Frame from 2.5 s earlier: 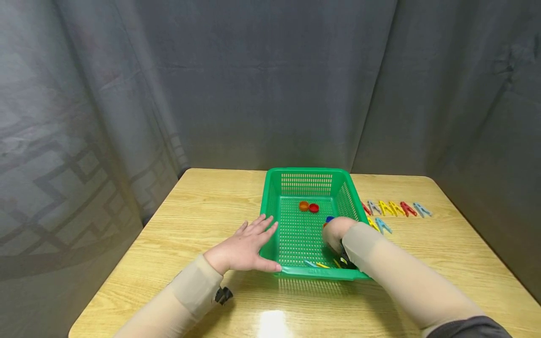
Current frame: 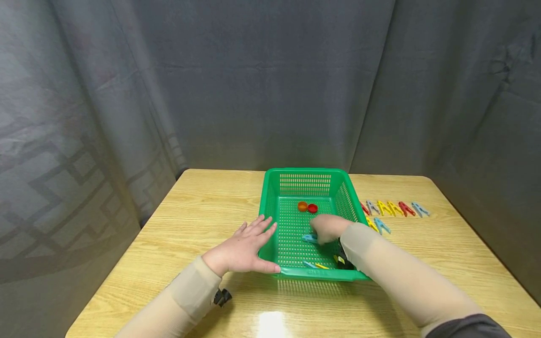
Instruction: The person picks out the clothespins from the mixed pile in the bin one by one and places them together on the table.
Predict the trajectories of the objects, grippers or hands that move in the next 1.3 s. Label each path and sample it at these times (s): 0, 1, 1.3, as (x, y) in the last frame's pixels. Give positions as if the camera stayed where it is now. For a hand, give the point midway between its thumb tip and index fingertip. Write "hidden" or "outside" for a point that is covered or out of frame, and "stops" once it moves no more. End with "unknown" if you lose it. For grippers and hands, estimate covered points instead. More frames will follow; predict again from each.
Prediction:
light blue clothespin: (309, 238) (309, 208) hidden
right hand: (324, 241) (319, 216) unknown

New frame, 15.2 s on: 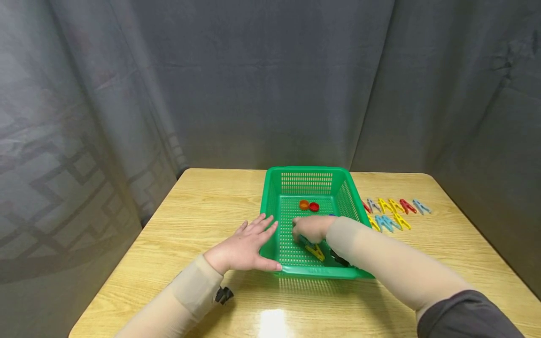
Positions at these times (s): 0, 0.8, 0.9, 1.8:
light blue clothespin: (303, 240) (309, 238) (307, 235) (309, 209)
right hand: (307, 246) (317, 237) (317, 236) (318, 214)

